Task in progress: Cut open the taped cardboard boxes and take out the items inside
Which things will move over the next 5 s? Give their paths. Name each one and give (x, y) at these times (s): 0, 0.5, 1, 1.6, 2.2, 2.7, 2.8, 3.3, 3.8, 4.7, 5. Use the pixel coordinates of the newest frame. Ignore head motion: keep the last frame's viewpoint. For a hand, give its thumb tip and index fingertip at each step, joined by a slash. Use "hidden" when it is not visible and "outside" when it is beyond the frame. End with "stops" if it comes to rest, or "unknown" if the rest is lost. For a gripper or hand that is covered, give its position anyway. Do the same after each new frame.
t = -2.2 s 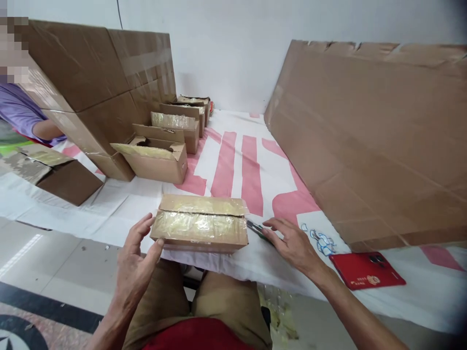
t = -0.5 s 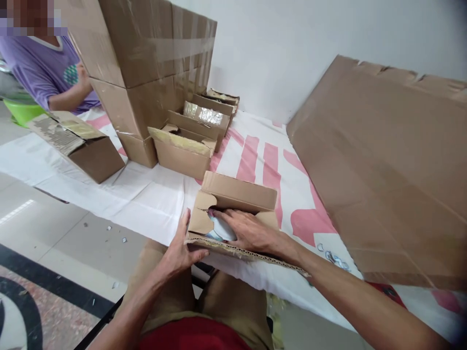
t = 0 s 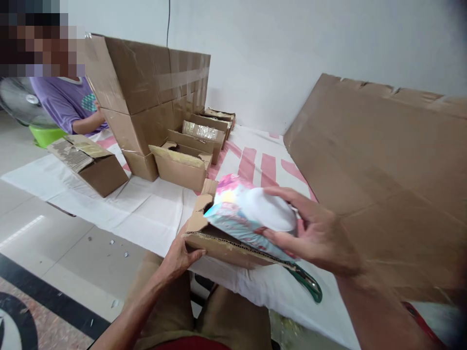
small cardboard box with yellow tape: (219, 238) (252, 193) (258, 201) (258, 201) (258, 201) (258, 201) (258, 201) (258, 201) (258, 201) (259, 202) (212, 215)
pack of wet wipes: (252, 216) (334, 262) (256, 263) (279, 139) (173, 209) (175, 189) (175, 190) (183, 180) (187, 175) (185, 171) (185, 171)
left hand: (205, 248)/(202, 235) (230, 208)/(218, 185) (233, 271)/(214, 213) (232, 171)/(193, 107) (157, 214)/(156, 202) (158, 205)/(152, 190) (162, 202)/(155, 187) (174, 187)/(169, 173) (178, 181)/(167, 166) (235, 206)/(220, 180) (181, 216)/(165, 201)
right hand: (265, 227)/(262, 193) (344, 270)/(356, 227) (270, 289)/(261, 222) (302, 210)/(340, 140) (185, 224)/(194, 201) (192, 212)/(193, 197) (189, 209)/(194, 193) (190, 195)/(195, 182) (191, 198)/(199, 181) (273, 239)/(296, 215) (232, 252)/(261, 216)

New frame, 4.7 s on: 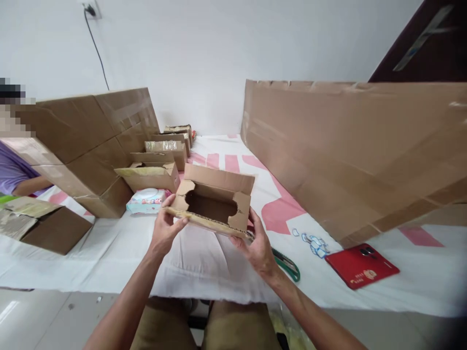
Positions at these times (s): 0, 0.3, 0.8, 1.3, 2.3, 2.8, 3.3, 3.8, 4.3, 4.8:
small cardboard box with yellow tape: (212, 202) (170, 231) (139, 237) (131, 238) (136, 203) (142, 199) (146, 188) (157, 174) (151, 174) (151, 174)
small cardboard box with torn corrugated flap: (44, 224) (44, 224) (44, 224) (44, 224) (44, 224) (44, 224) (44, 224) (44, 224) (44, 224) (61, 233)
left hand: (189, 214)/(176, 194) (139, 243)/(123, 233) (106, 247)/(82, 244) (104, 265)/(82, 261) unknown
right hand: (229, 232)/(244, 202) (194, 259)/(210, 216) (172, 223)/(179, 205) (158, 261)/(159, 222) (154, 213)/(149, 194) (155, 205)/(150, 188) (160, 192)/(155, 178) (168, 178)/(165, 167) (151, 184)/(149, 174) (94, 209)/(96, 210)

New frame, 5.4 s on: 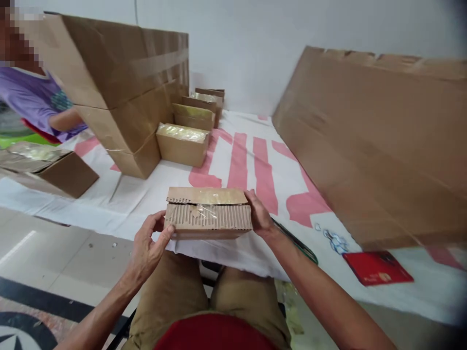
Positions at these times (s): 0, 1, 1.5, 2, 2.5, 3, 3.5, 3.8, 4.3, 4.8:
green utility knife: (296, 242) (300, 222) (265, 229) (251, 218) (221, 213) (238, 211) (278, 222) (274, 225) stops
small cardboard box with torn corrugated flap: (209, 212) (220, 216) (221, 215) (220, 214) (218, 214) (219, 214) (219, 213) (218, 213) (214, 213) (214, 212)
left hand: (171, 223)/(167, 214) (199, 207)/(200, 195) (194, 207)/(198, 195) (191, 207)/(199, 195) (191, 207)/(199, 195) (191, 209)/(199, 196) (191, 205)/(197, 193) (192, 198)/(198, 193) (192, 196)/(198, 193) (190, 193)/(195, 197)
right hand: (249, 187)/(229, 191) (302, 230)/(294, 225) (263, 236)/(253, 230) (251, 226)/(240, 210) (227, 220)/(232, 220) (244, 216)/(248, 220) (281, 226)/(279, 219) (274, 227)/(276, 223) (223, 223)/(216, 214) (220, 226)/(211, 217)

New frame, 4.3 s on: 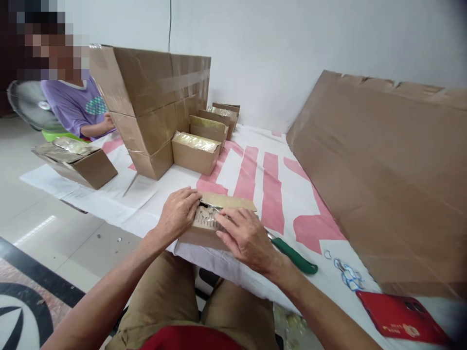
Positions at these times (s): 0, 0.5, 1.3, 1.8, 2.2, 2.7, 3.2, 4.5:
left hand: (196, 200)/(202, 199) (194, 197)/(199, 202) (209, 214)/(204, 191) (206, 202)/(201, 181) (209, 187)/(210, 191) (207, 185)/(210, 187) (188, 214)/(188, 206) (171, 237)/(181, 240)
right hand: (221, 229)/(216, 219) (219, 232)/(211, 223) (215, 207)/(215, 208) (218, 193)/(217, 198) (218, 192)/(219, 192) (223, 188)/(223, 191) (225, 191)/(223, 188) (218, 211)/(223, 218)

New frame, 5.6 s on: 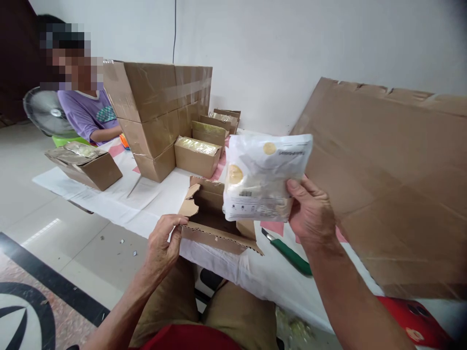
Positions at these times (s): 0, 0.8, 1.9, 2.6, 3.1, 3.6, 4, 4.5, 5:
white meal pouch with brown squares: (263, 178) (314, 191) (258, 267) (287, 187) outside (201, 167) (194, 167) stops
left hand: (178, 225)/(187, 223) (181, 224)/(183, 203) (212, 245)/(224, 228) (200, 192)/(190, 169) (193, 70)/(179, 67) (187, 172)/(186, 176) (188, 178)/(180, 168) (192, 175)/(184, 164) (175, 223)/(178, 209)
right hand: (284, 180)/(286, 180) (336, 193)/(334, 192) (314, 260)/(309, 242) (295, 221)/(286, 204) (290, 91)/(295, 82) (213, 174)/(214, 174) (206, 176)/(206, 174) (206, 171)/(205, 177) (252, 229)/(247, 208)

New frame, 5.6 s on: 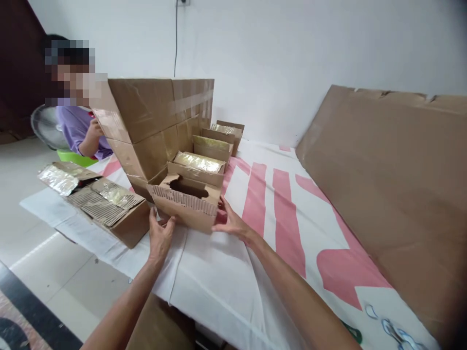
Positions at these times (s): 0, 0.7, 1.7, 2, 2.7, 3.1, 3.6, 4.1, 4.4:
green utility knife: (352, 332) (352, 332) (352, 332) (352, 332) (352, 332) (322, 308) (346, 304) (218, 280) (230, 287)
small cardboard box with torn corrugated flap: (187, 199) (191, 184) (197, 171) stops
small cardboard box with taped corrugated top: (113, 209) (113, 209) (113, 209) (118, 207) (216, 259) (221, 264) (229, 265) (223, 263) (223, 263)
right hand: (211, 229)/(218, 194) (214, 202)/(212, 190) (193, 210)/(190, 205) (149, 206)/(151, 200) (258, 238)/(239, 243) (305, 294)/(298, 284) (339, 296)/(321, 278) (247, 270)/(242, 272) (281, 290)/(248, 265)

